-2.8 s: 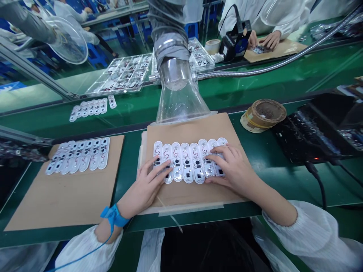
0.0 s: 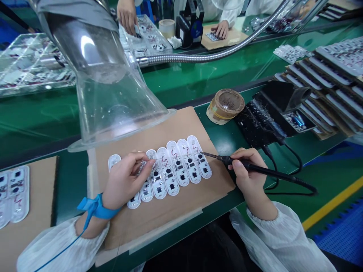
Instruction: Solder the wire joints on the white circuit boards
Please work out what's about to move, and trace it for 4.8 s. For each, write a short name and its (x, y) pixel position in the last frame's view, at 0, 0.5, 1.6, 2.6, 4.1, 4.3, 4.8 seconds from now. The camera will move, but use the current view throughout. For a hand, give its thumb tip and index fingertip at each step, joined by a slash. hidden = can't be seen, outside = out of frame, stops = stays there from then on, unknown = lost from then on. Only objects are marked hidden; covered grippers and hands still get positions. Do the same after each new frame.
black soldering iron: (244, 164) (244, 164) (240, 167) (228, 169) (221, 171) (217, 170) (210, 171)
thin solder wire: (158, 159) (160, 159) (156, 160) (149, 160) (140, 161) stops
left hand: (150, 160)/(148, 161) (153, 161)/(151, 162) (151, 161)/(149, 162) (147, 159)/(144, 160) (140, 159)/(137, 161) stops
right hand: (233, 159)/(233, 160) (233, 159)/(234, 160) (228, 160)/(229, 160) (221, 163)/(222, 163) (218, 166)/(217, 164) (211, 164)/(211, 163) (206, 166)/(206, 165)

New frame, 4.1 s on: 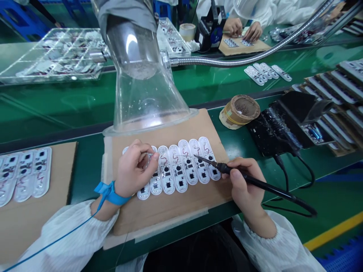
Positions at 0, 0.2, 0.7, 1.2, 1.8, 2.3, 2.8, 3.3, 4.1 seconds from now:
black soldering iron: (238, 174) (234, 172) (228, 172) (227, 172) (225, 172) (222, 177) (217, 177) (216, 178) (213, 179)
thin solder wire: (161, 154) (161, 154) (162, 155) (160, 155) (160, 156) (155, 159) (157, 160) stops
left hand: (155, 153)/(153, 155) (155, 153)/(153, 156) (157, 154)/(156, 156) (154, 153)/(152, 156) (154, 154)/(153, 157) (151, 156)/(149, 160) (153, 156)/(150, 161) (150, 157)/(149, 162) (154, 157)/(154, 163)
right hand: (230, 170)/(229, 168) (223, 167)/(223, 166) (217, 168)/(218, 167) (217, 169)/(217, 167) (215, 169)/(215, 167) (213, 173)/(213, 171) (207, 175)/(208, 172) (207, 176)/(207, 172) (202, 179)/(203, 173)

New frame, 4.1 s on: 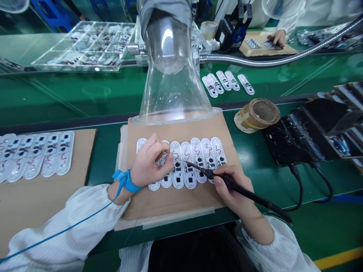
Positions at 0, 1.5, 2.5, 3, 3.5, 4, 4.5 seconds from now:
black soldering iron: (225, 181) (219, 181) (214, 183) (210, 181) (209, 182) (201, 178) (199, 177)
thin solder wire: (173, 156) (152, 156) (154, 157) (152, 155) (154, 156) (148, 153) (149, 153)
left hand: (169, 152)/(169, 157) (147, 155)/(147, 158) (149, 156)/(149, 158) (148, 154)/(147, 157) (150, 156)/(150, 159) (144, 152)/(144, 155) (146, 154)/(146, 157)
right hand: (212, 178)/(215, 173) (213, 176)/(213, 173) (207, 178)/(207, 175) (201, 176)/(201, 174) (202, 178)/(202, 175) (194, 174)/(194, 172) (192, 174)/(193, 172)

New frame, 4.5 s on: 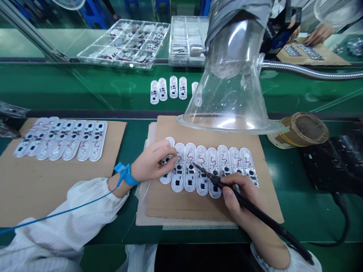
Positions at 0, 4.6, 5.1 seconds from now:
bunch of white circuit boards: hidden (57, 183) (47, 186)
left hand: (175, 157)/(176, 159) (79, 129)/(70, 131) (105, 95)/(98, 96)

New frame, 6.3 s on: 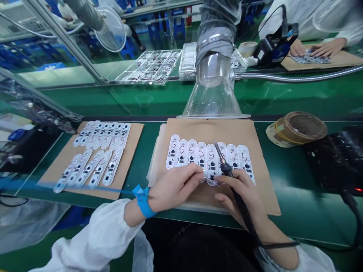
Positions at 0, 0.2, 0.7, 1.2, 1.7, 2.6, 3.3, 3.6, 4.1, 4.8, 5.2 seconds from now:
black soldering iron: (233, 185) (220, 184) (230, 174) (235, 169) (223, 177) (221, 177) (214, 175) (212, 174) (211, 167) (203, 165) (207, 165)
thin solder wire: (203, 175) (199, 174) (161, 138) (164, 136) (167, 148) (166, 148) (167, 149) (163, 145) (161, 143) (163, 144) (160, 143)
left hand: (200, 173)/(198, 180) (194, 175)/(192, 180) (160, 134)/(159, 142) (160, 137)/(158, 143) (162, 145)/(159, 151) (161, 145)/(158, 151) (163, 147)/(159, 153) (159, 143)/(155, 149) (157, 140)/(154, 146) stops
right hand: (216, 187)/(214, 180) (212, 178)/(208, 183) (220, 177)/(214, 171) (226, 169)/(230, 165) (215, 174)/(217, 171) (215, 174)/(216, 171) (207, 172)/(209, 170) (206, 168)/(207, 169) (206, 163)/(208, 163) (197, 161)/(198, 161) (201, 161)/(202, 160)

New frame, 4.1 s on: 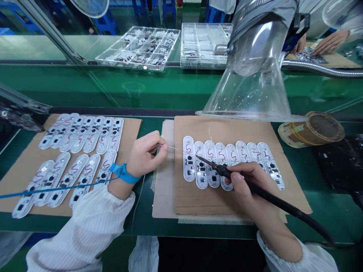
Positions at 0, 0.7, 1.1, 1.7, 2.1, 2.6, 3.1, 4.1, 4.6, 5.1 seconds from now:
black soldering iron: (235, 178) (226, 175) (230, 174) (222, 175) (230, 174) (309, 212) (328, 193) (325, 219) (324, 218) (320, 218)
thin solder wire: (171, 147) (173, 149) (170, 147) (172, 150) (168, 145) (178, 145) (169, 141) (254, 176) stops
row of white circuit boards: (230, 165) (230, 165) (230, 165) (230, 165) (230, 165) (230, 165) (226, 160) (229, 156) stops
left hand: (165, 144)/(162, 152) (168, 145)/(164, 154) (164, 144)/(161, 153) (166, 145)/(163, 154) (162, 144)/(159, 150) (174, 146)/(172, 146) (165, 138)/(162, 141) (245, 174)/(248, 179) stops
right hand: (230, 172)/(230, 172) (218, 170)/(219, 170) (221, 169)/(222, 168) (215, 169)/(214, 168) (223, 168)/(221, 166) (289, 202)/(300, 193) (315, 188)/(306, 175) (319, 211)/(311, 210) (317, 210)/(310, 209) (312, 209)/(308, 208)

